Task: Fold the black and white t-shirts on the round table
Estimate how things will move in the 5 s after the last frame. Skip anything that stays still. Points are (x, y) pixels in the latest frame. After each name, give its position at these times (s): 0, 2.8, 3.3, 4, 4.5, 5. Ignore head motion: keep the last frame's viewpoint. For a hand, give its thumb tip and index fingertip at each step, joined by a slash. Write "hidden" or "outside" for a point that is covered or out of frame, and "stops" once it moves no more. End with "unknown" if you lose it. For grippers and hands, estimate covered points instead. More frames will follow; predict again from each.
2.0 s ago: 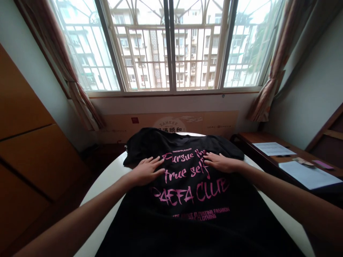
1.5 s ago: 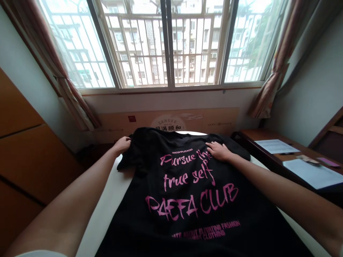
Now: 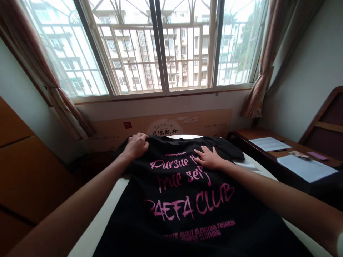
right hand: (194, 159)/(194, 151) (229, 150)/(230, 151) (230, 151)/(231, 151) (232, 150)/(232, 151) (214, 151)/(213, 147) (203, 164)/(202, 154)

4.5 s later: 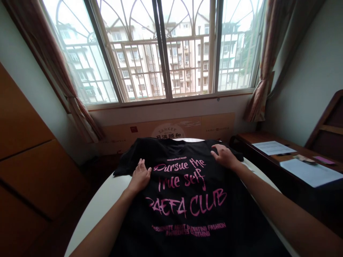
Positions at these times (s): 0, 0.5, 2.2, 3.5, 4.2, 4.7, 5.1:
left hand: (150, 166)/(144, 159) (136, 184)/(128, 181) unknown
right hand: (212, 152)/(212, 149) (201, 164)/(201, 156) (198, 167)/(200, 156) (234, 151)/(239, 152) (192, 140)/(193, 140) (191, 151)/(185, 145) (207, 155)/(201, 149)

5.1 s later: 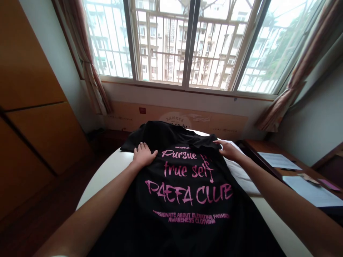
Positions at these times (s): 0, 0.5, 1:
right hand: (218, 150)/(212, 144) (197, 130)/(196, 131) (198, 145)/(197, 139)

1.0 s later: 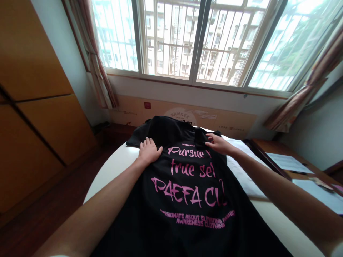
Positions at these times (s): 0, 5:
left hand: (161, 147)/(150, 138) (218, 252)/(211, 255)

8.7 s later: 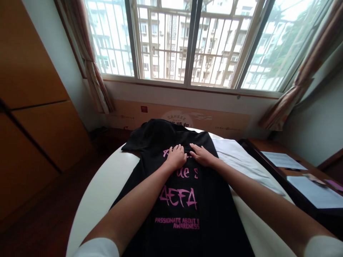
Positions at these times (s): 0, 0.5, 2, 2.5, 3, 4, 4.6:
black t-shirt with pink lettering: (180, 187) (183, 190) (179, 187) (179, 186) (183, 186) (194, 184) (193, 184)
left hand: (187, 154)/(184, 147) (187, 155)/(184, 147) (138, 134)/(130, 133) (139, 140)/(135, 141) unknown
right hand: (191, 152)/(190, 145) (195, 138)/(196, 136) (202, 152)/(205, 145) (202, 151)/(204, 145) (201, 151)/(203, 144) (207, 137)/(207, 141) (208, 139)/(206, 138)

